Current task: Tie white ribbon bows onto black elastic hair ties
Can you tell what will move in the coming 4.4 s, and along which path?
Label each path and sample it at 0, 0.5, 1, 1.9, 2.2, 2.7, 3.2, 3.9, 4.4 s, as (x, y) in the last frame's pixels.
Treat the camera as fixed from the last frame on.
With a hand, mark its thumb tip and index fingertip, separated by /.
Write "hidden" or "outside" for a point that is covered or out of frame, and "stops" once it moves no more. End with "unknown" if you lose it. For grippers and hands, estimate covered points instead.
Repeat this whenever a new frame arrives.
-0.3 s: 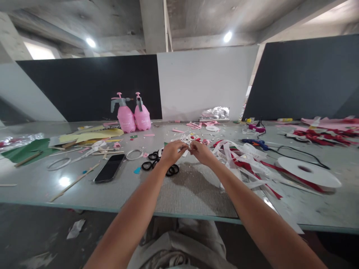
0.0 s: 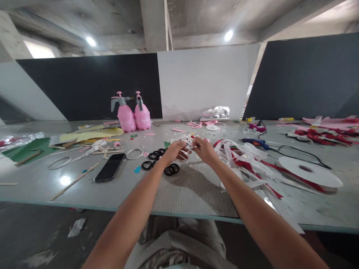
left hand: (186, 142)/(189, 149) (191, 147)/(190, 152) (188, 144)/(187, 147) (191, 148)/(191, 149) (189, 146)/(190, 145) (191, 147)/(191, 149) (189, 147)/(190, 146) (186, 142)/(185, 144) (186, 141)/(184, 149)
right hand: (194, 149)/(194, 147) (194, 149)/(190, 142) (194, 145)/(190, 143) (194, 147)/(192, 148) (196, 143)/(193, 143) (193, 146)/(191, 148) (197, 144)/(196, 144) (189, 144)/(190, 148) (202, 137)/(206, 145)

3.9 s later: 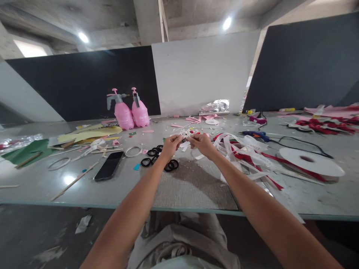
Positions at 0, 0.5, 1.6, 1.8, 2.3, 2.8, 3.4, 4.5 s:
white printed ribbon: (186, 140) (190, 140) (187, 136) (184, 139) (187, 139) (199, 137) (187, 138) (185, 138)
left hand: (184, 137)/(184, 139) (184, 136)/(183, 144) (170, 129)/(171, 137) (184, 135)/(179, 143) (179, 134)/(172, 142) (179, 133)/(173, 142) (172, 129)/(175, 135) (176, 131)/(178, 135)
right hand: (188, 140)/(189, 143) (200, 132)/(204, 139) (198, 131)/(199, 134) (191, 134)/(187, 138) (195, 137)/(199, 145) (209, 125)/(208, 133) (197, 130)/(195, 135) (193, 135)/(194, 139)

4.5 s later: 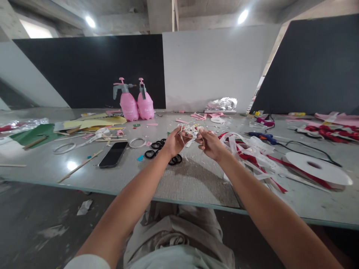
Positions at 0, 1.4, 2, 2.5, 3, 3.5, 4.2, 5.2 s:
left hand: (182, 126)/(184, 129) (196, 138)/(192, 135) (193, 137)/(190, 134) (188, 135)/(189, 132) (188, 137)/(190, 137) (193, 138)/(191, 137) (183, 130)/(183, 134) (190, 134)/(188, 134)
right hand: (200, 130)/(201, 134) (194, 133)/(195, 135) (192, 135)/(194, 140) (193, 139)/(193, 140) (195, 135)/(195, 138) (195, 135)/(196, 137) (195, 136)/(194, 133) (195, 134)/(197, 137)

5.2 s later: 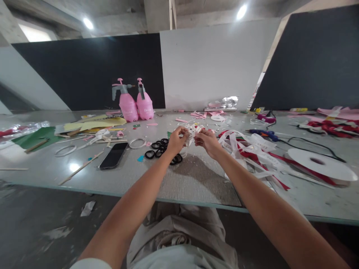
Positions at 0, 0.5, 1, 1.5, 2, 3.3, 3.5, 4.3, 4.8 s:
left hand: (190, 133)/(188, 133) (192, 132)/(191, 134) (191, 133)/(191, 135) (193, 134)/(191, 136) (189, 131)/(186, 133) (190, 134)/(185, 132) (190, 134)/(191, 132) (195, 135)/(198, 133) (198, 135)/(197, 138)
right hand: (194, 133)/(198, 136) (191, 135)/(194, 137) (206, 127)/(207, 128) (195, 131)/(197, 137) (199, 128)/(199, 135) (202, 127)/(200, 133) (204, 125)/(202, 131) (197, 130)/(197, 137) (201, 126)/(203, 135)

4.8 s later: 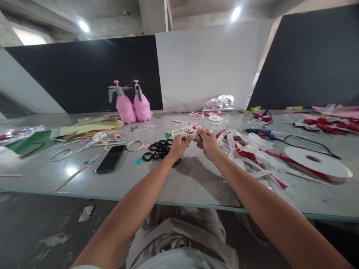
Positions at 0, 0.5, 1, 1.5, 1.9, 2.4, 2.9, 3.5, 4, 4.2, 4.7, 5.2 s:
white printed ribbon: (193, 135) (198, 137) (193, 136) (191, 133) (191, 131) (190, 134) (189, 134) (187, 136) (184, 135) (188, 134) (191, 134) (193, 135)
left hand: (195, 136)/(194, 139) (198, 144)/(196, 142) (192, 142)/(193, 138) (191, 136)/(192, 133) (190, 132)/(190, 126) (196, 137)/(193, 130) (190, 134)/(190, 135) (187, 129)/(186, 134) (186, 130)/(189, 133) (189, 132)/(191, 134) (189, 136)/(191, 137) (195, 144)/(195, 145)
right hand: (198, 127)/(200, 136) (204, 125)/(205, 135) (196, 129)/(199, 135) (196, 129)/(197, 133) (198, 128)/(197, 131) (194, 130)/(196, 136) (193, 134)/(193, 137) (190, 136)/(188, 132) (188, 144)/(184, 136) (190, 140)/(187, 133) (196, 138)/(190, 128) (194, 134)/(192, 126)

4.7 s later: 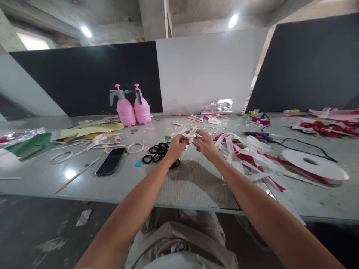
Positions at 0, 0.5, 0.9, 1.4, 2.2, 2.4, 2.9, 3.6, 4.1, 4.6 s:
white printed ribbon: (191, 137) (192, 138) (192, 136) (191, 134) (192, 136) (193, 137) (193, 130) (189, 137) (198, 153) (199, 158)
left hand: (189, 139)/(190, 139) (194, 147)/(194, 147) (192, 139)/(191, 132) (187, 135)/(188, 126) (194, 140)/(192, 128) (197, 143)/(189, 125) (191, 135)/(193, 121) (193, 147)/(184, 123) (191, 162)/(188, 135) (191, 175)/(192, 142)
right hand: (195, 140)/(189, 131) (193, 137)/(191, 129) (196, 136)/(193, 130) (198, 137)/(193, 124) (194, 136)/(191, 127) (193, 135)/(191, 129) (201, 131)/(194, 120) (194, 142)/(188, 129) (214, 157)/(205, 131) (214, 168)/(206, 139)

